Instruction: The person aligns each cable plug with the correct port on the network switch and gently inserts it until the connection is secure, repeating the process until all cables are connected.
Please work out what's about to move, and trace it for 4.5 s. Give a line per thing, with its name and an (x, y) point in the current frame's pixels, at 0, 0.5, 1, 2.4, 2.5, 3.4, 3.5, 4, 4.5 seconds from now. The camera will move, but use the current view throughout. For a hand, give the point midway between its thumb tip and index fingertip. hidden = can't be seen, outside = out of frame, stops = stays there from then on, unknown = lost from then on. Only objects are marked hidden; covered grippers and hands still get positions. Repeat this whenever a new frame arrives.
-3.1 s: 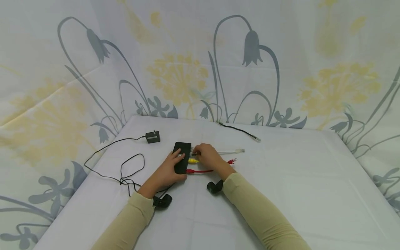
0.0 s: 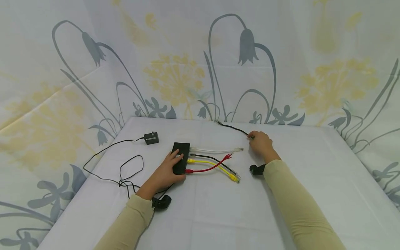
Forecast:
short black Ethernet cable: (238, 129) (235, 127) (235, 121) (249, 119) (248, 120) (230, 139) (228, 139) (215, 143) (217, 151)
right hand: (251, 138) (247, 130) (244, 122) (244, 114) (241, 116) (215, 131) (212, 133) (201, 141) (197, 151)

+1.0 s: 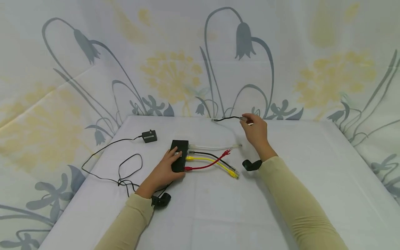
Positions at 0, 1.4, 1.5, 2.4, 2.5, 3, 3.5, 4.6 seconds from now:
short black Ethernet cable: (233, 117) (246, 115) (245, 116) (228, 136) (226, 136) (213, 141) (216, 149) (220, 161)
right hand: (242, 118) (242, 110) (239, 113) (213, 128) (210, 130) (199, 138) (195, 149) (194, 162)

